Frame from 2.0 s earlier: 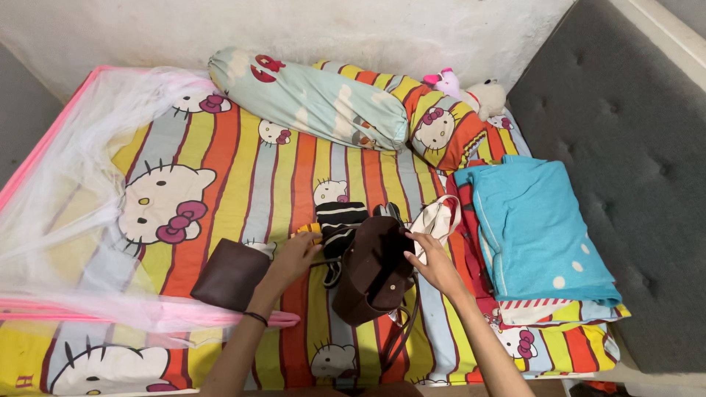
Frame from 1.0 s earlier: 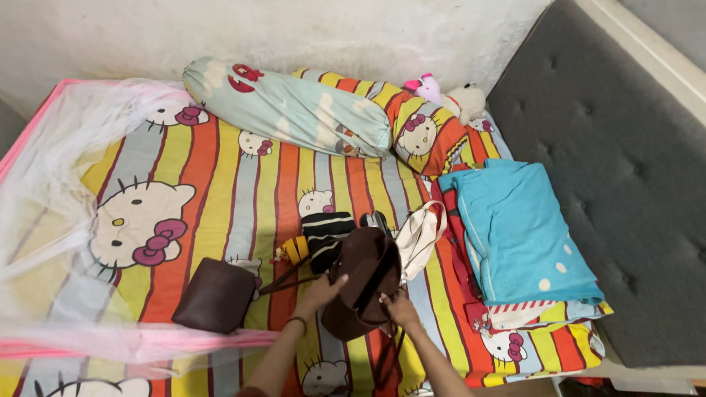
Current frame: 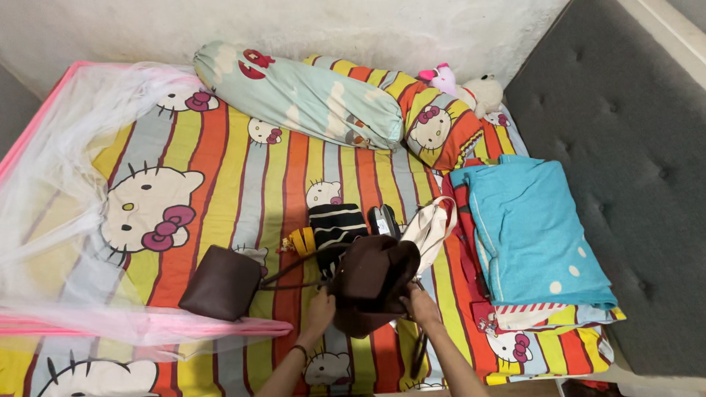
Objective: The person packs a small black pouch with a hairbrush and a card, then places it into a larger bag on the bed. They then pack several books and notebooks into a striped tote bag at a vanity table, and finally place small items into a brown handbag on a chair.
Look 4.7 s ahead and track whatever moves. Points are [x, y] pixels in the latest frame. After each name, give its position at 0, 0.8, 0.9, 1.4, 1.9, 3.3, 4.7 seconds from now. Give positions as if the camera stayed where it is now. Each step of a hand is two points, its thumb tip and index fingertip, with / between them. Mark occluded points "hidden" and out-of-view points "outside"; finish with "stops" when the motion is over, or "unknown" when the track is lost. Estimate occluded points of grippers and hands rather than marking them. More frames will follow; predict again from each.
brown handbag: [372, 283] [375, 266] [375, 266] [375, 266] [375, 266] [375, 266] hidden
black glasses case: [383, 222] [383, 222] [383, 222] [384, 219] [391, 204] [483, 257] hidden
left hand: [332, 292]/[328, 287] [323, 276]/[325, 270] [321, 271]/[322, 264] [366, 223]/[366, 222] [370, 224]/[378, 208] [436, 257]/[443, 231] unknown
right hand: [401, 297]/[407, 287] [419, 228]/[418, 224] [401, 225]/[402, 218] [384, 231]/[396, 219] [399, 221]/[400, 218] [481, 274]/[480, 264] unknown

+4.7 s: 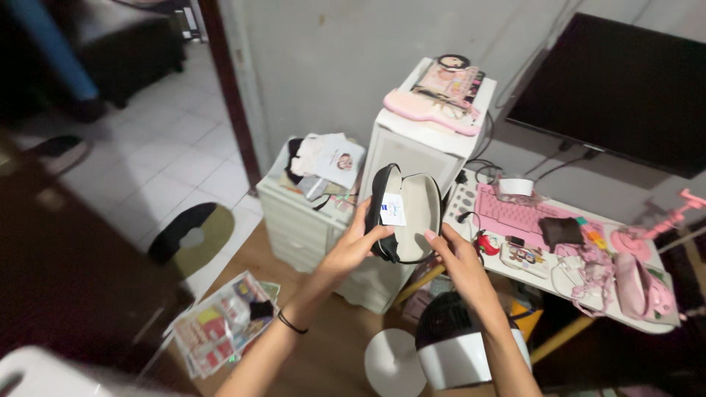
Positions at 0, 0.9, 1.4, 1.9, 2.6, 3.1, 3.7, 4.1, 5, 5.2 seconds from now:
black glasses case: [405, 214] [442, 122] [463, 118] [463, 118] [456, 115] [466, 117] [463, 109] [462, 108] [474, 102] [468, 99]
thin-framed eyeglasses: [439, 101] [439, 101] [487, 90] [504, 85] [455, 116] [465, 124] [466, 111] hidden hidden hidden
left hand: [388, 229]/[377, 198] [431, 100]/[438, 106] [452, 90]/[461, 103] [454, 90]/[463, 103] [449, 86]/[459, 100] [456, 89]/[465, 102] [459, 79]/[475, 98] [464, 85]/[478, 106] [473, 66]/[480, 88] [467, 69]/[482, 87]
right hand: [429, 235]/[429, 244] [468, 90]/[477, 75] [486, 95]/[496, 88] [503, 84]/[509, 86] [458, 109]/[456, 105] [470, 131]/[492, 103] [478, 123]/[487, 102] [502, 99]/[514, 90] [509, 101]/[499, 100] [516, 83]/[510, 94]

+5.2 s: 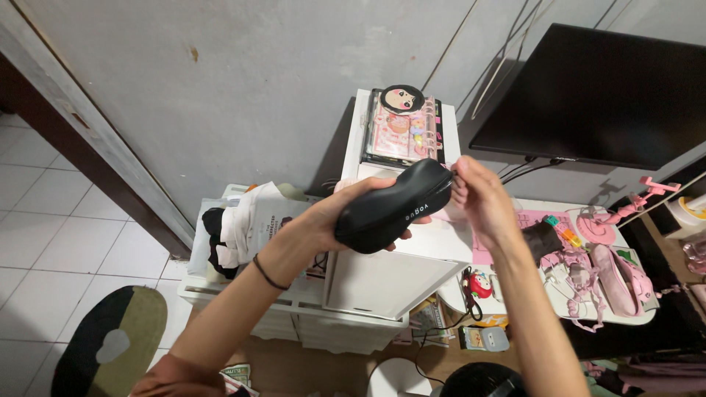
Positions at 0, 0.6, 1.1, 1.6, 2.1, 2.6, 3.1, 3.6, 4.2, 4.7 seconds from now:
black glasses case: [394, 206] [386, 175] [289, 188] [286, 229] [383, 249] outside outside hidden hidden hidden
pink hairbrush: [382, 198] [382, 198] [379, 216] [386, 214] [462, 239] outside hidden hidden hidden hidden
left hand: [386, 179]/[423, 198] [380, 147]/[403, 162] [279, 177]/[293, 166] [274, 216]/[281, 197] [370, 243]/[361, 213] [609, 393]/[582, 335] outside unknown
right hand: [461, 162]/[460, 182] [382, 239]/[390, 239] [391, 236]/[394, 213] [411, 237]/[418, 229] [458, 275]/[447, 259] outside unknown

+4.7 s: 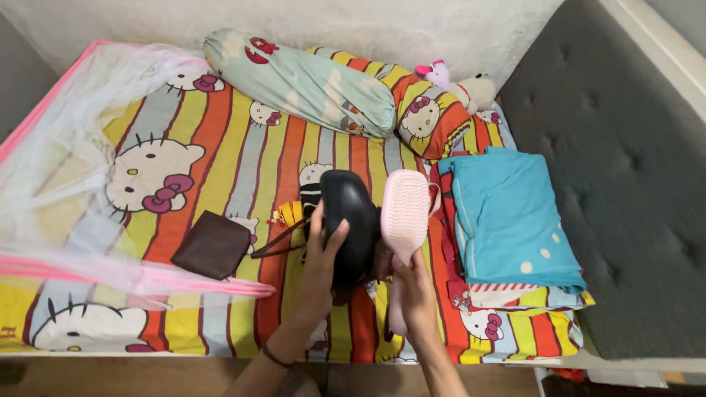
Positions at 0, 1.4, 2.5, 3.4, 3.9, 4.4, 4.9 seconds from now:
brown handbag: [375, 256] [348, 237] [358, 251] [350, 245] [344, 253] stops
black glasses case: [349, 226] [337, 239] [337, 239] hidden hidden hidden hidden
pink hairbrush: [404, 229] [371, 242] [358, 252] [356, 240] [354, 246] stops
left hand: [344, 246]/[352, 220] [340, 284]/[333, 286] [348, 299]/[340, 298] [327, 264]/[328, 258] [249, 253]/[242, 239] [224, 253]/[221, 244] [296, 228]/[297, 225]
right hand: [395, 260]/[391, 238] [342, 245]/[358, 237] [323, 256]/[346, 243] [337, 246]/[341, 236] [333, 240]/[338, 207] [310, 219]/[313, 187] [307, 211]/[302, 209]

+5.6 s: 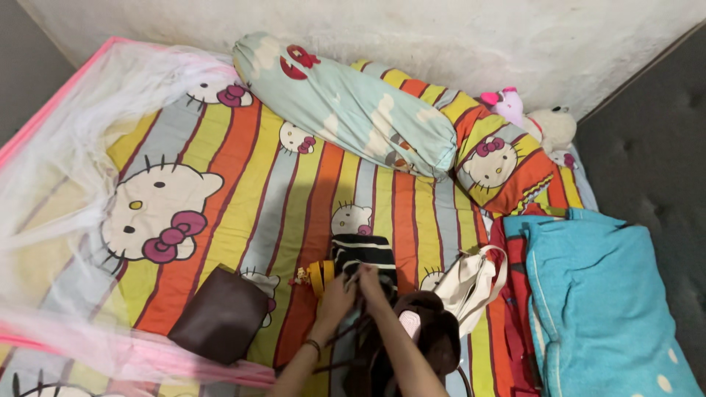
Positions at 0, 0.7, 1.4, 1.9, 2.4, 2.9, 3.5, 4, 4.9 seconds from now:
black striped tote bag: [364, 268] [350, 266] [315, 317] [316, 327] [302, 336] outside hidden hidden hidden
left hand: [354, 284]/[351, 278] [321, 233]/[326, 243] [275, 308]/[264, 285] [274, 319]/[270, 311] [226, 334]/[239, 330] outside unknown
right hand: [359, 268]/[359, 263] [389, 262]/[396, 257] [363, 277]/[359, 282] [360, 274]/[359, 270] [366, 281]/[356, 278] [225, 356]/[217, 362] unknown

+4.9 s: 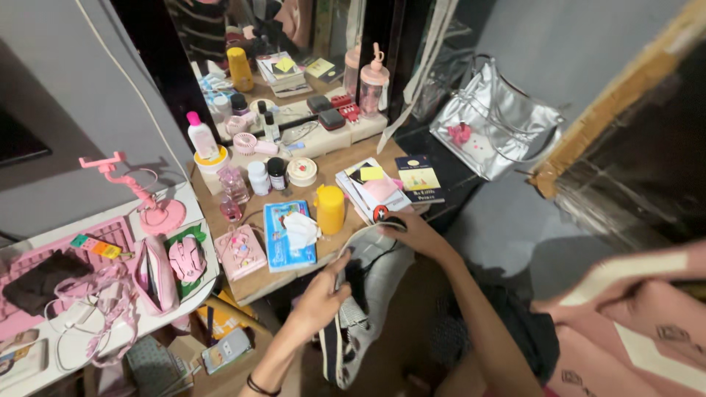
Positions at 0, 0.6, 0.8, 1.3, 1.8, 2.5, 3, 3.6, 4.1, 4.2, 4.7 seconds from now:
black striped tote bag: [366, 298] [350, 252] [342, 242] [345, 236] [344, 238] [343, 242] [345, 244] [346, 248] [347, 256] stops
bunch of sticky notes and cards: [374, 181] [374, 181] [374, 181] [371, 183] [373, 182] [368, 185] [395, 192] hidden hidden hidden hidden
left hand: [347, 290]/[345, 256] [338, 248]/[330, 223] [330, 245]/[322, 224] [334, 235]/[326, 213] [333, 237]/[326, 214] [333, 243]/[325, 219] [336, 247]/[327, 221] [344, 252]/[345, 212] [339, 249]/[326, 221] stops
right hand: [381, 230]/[382, 221] [368, 194]/[363, 189] [389, 169]/[395, 166] [371, 184]/[383, 170] [378, 184]/[381, 172] [360, 184]/[380, 172] [381, 186]/[376, 180] [332, 257]/[324, 248] [384, 203]/[376, 207] [387, 171]/[385, 170] [370, 198]/[377, 196]

